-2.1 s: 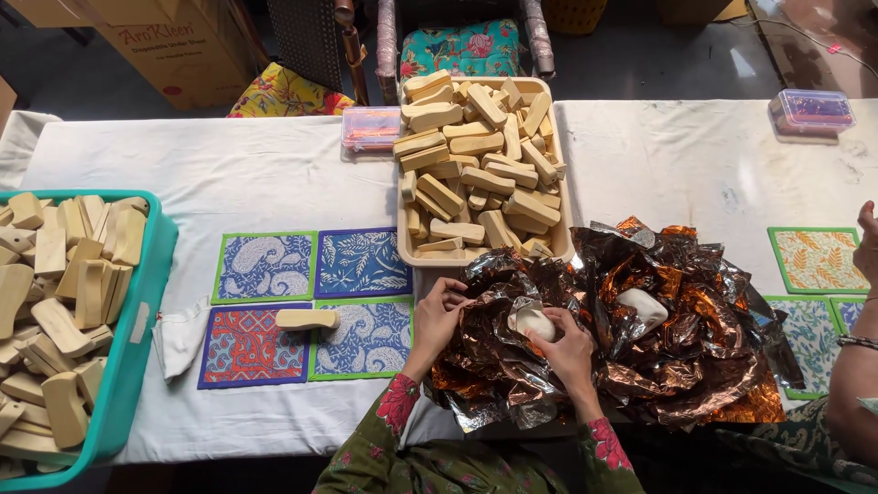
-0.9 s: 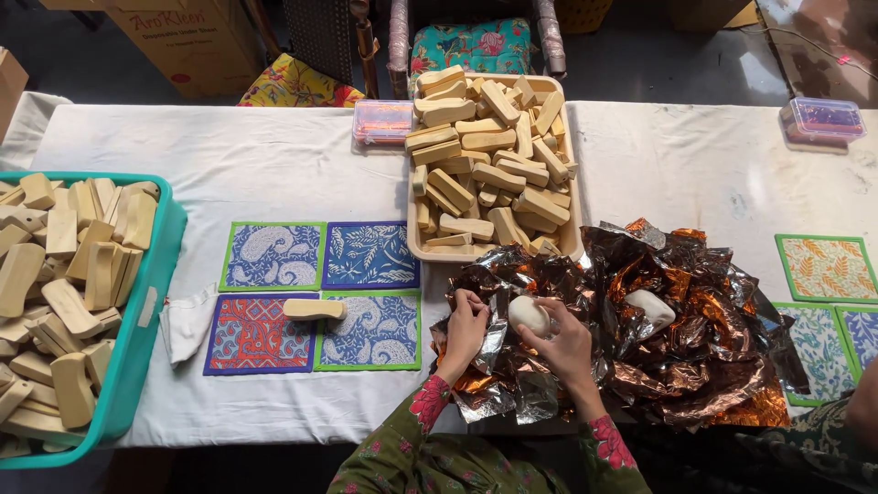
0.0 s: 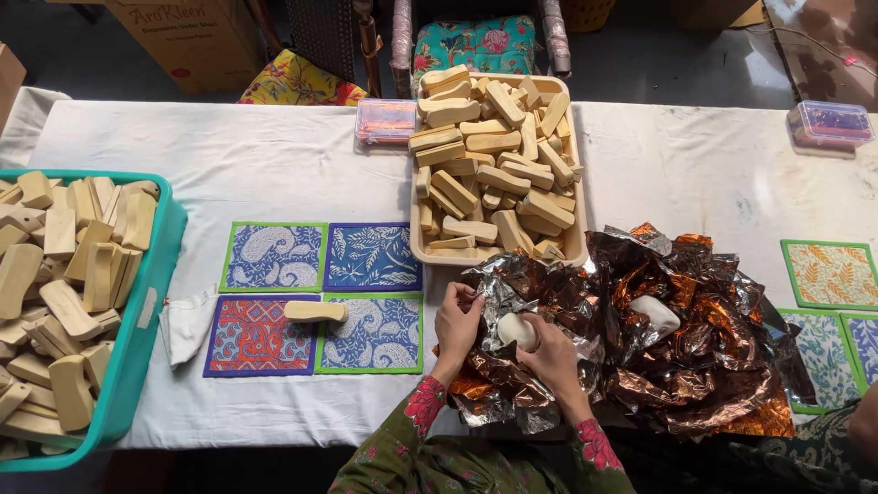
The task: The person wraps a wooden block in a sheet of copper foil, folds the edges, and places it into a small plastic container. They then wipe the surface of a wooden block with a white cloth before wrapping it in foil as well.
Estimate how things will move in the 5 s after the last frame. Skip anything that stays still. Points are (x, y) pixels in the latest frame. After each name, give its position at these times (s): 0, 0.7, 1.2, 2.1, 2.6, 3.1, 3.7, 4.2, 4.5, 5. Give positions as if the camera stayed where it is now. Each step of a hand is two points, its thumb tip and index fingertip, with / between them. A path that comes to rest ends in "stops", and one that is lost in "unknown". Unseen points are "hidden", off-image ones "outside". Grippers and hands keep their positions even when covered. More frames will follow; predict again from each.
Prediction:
copper and silver foil sheet: (508, 302) (334, 284) (308, 270) (249, 280) (285, 266) (319, 270) (299, 274) (313, 272) stops
pale wooden block: (316, 312) hidden hidden (301, 317) (370, 302) (314, 293) (306, 308) (304, 305) stops
left hand: (484, 299)/(472, 295) (281, 310)/(262, 306) (294, 326)/(291, 318) (244, 314)/(252, 290) (300, 324)/(307, 297) (335, 352)/(329, 313) (298, 320)/(304, 299) (302, 318)/(303, 291) stops
right hand: (511, 347)/(521, 315) (522, 327)/(535, 306) (307, 314)/(312, 299) (315, 330)/(321, 293) (368, 321)/(386, 300) (319, 310)/(331, 287) (317, 321)/(327, 301) (356, 311)/(374, 293) (345, 324)/(360, 301) (345, 319)/(361, 310)

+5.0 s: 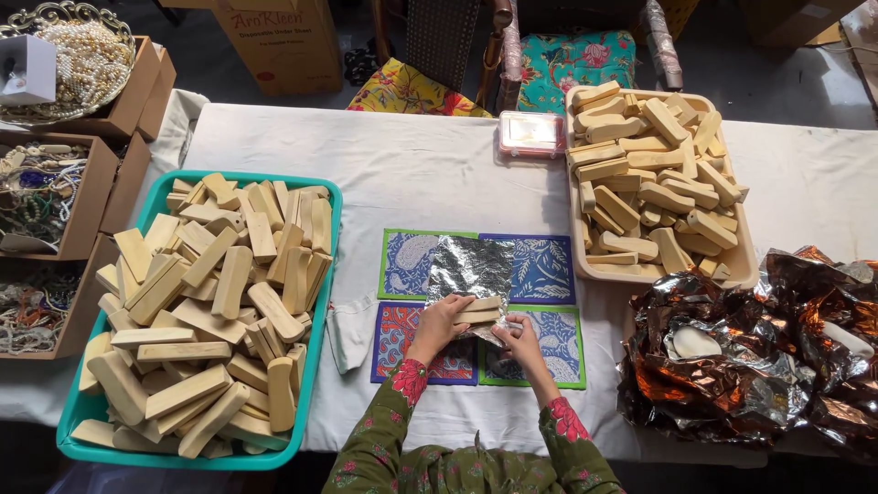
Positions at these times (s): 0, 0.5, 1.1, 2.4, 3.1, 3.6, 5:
pale wooden block: (473, 310) (474, 313) (477, 322) (478, 326) (478, 325) (479, 327) hidden
left hand: (469, 326)/(473, 296) (469, 335)/(470, 302) (467, 338)/(469, 309) (465, 345)/(461, 338) (457, 336)/(468, 319) (457, 335)/(466, 320) (482, 333)/(476, 311)
right hand: (495, 329)/(506, 320) (507, 324)/(508, 319) (493, 340)/(488, 307) (486, 355)/(487, 305) (494, 345)/(488, 309) (498, 343)/(488, 313) (489, 341)/(484, 313)

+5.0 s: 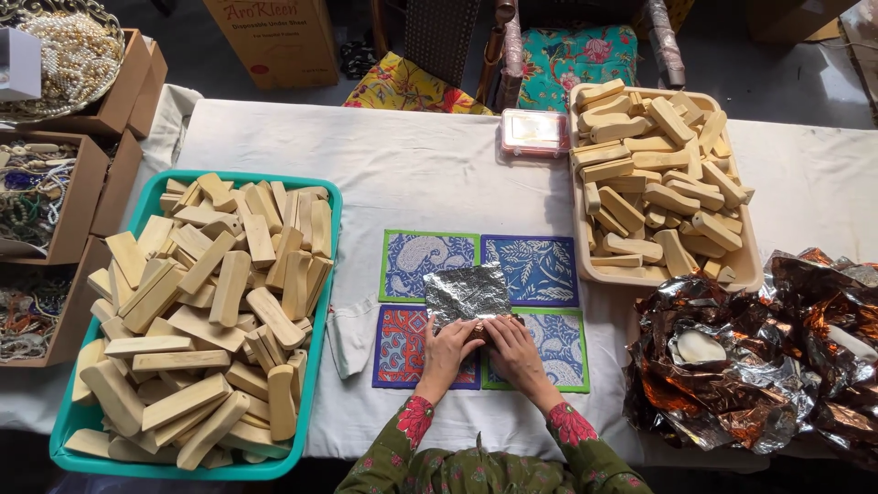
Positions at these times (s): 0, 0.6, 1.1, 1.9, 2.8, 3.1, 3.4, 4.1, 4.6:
copper and silver foil sheet: (468, 299) (467, 298) (466, 300) (464, 304) (472, 305) (470, 309) (468, 317) (488, 316) (490, 322)
left hand: (482, 340)/(477, 317) (464, 348)/(469, 317) (458, 338)/(466, 309) (431, 317)/(418, 304) (465, 342)/(466, 317) (464, 331)/(459, 315) (465, 346)/(458, 317) (478, 337)/(473, 318) (492, 328)/(494, 321)
right hand: (490, 348)/(485, 320) (494, 341)/(483, 307) (492, 335)/(479, 305) (491, 335)/(486, 307) (492, 343)/(490, 307) (487, 338)/(487, 309) (499, 342)/(490, 313) (492, 330)/(524, 282) (509, 315)/(481, 317)

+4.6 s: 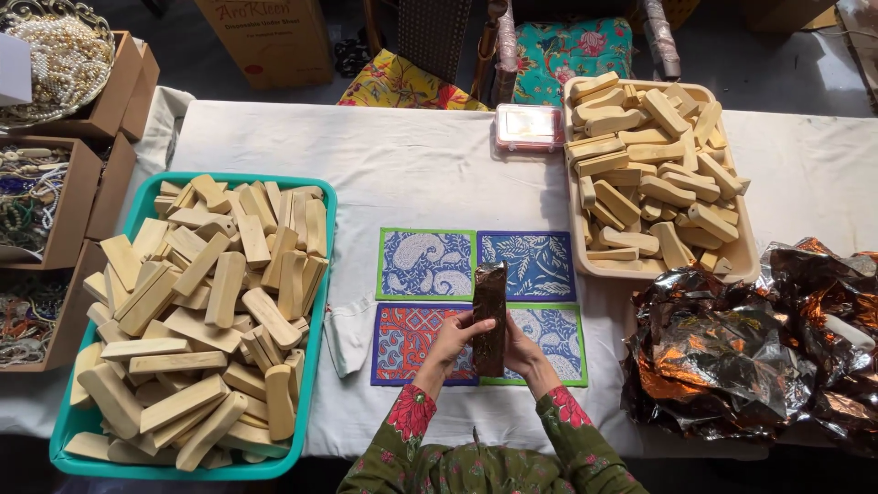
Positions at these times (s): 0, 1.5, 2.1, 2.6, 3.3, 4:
left hand: (491, 324)/(493, 317) (461, 334)/(456, 326) (450, 305)/(429, 277) (470, 327)/(469, 303) (491, 325)/(490, 314) (487, 322)/(489, 302)
right hand: (507, 311)/(479, 314) (506, 325)/(495, 319) (507, 311)/(513, 313) (488, 318)/(492, 308) (497, 311)/(501, 308) (525, 306)/(532, 294)

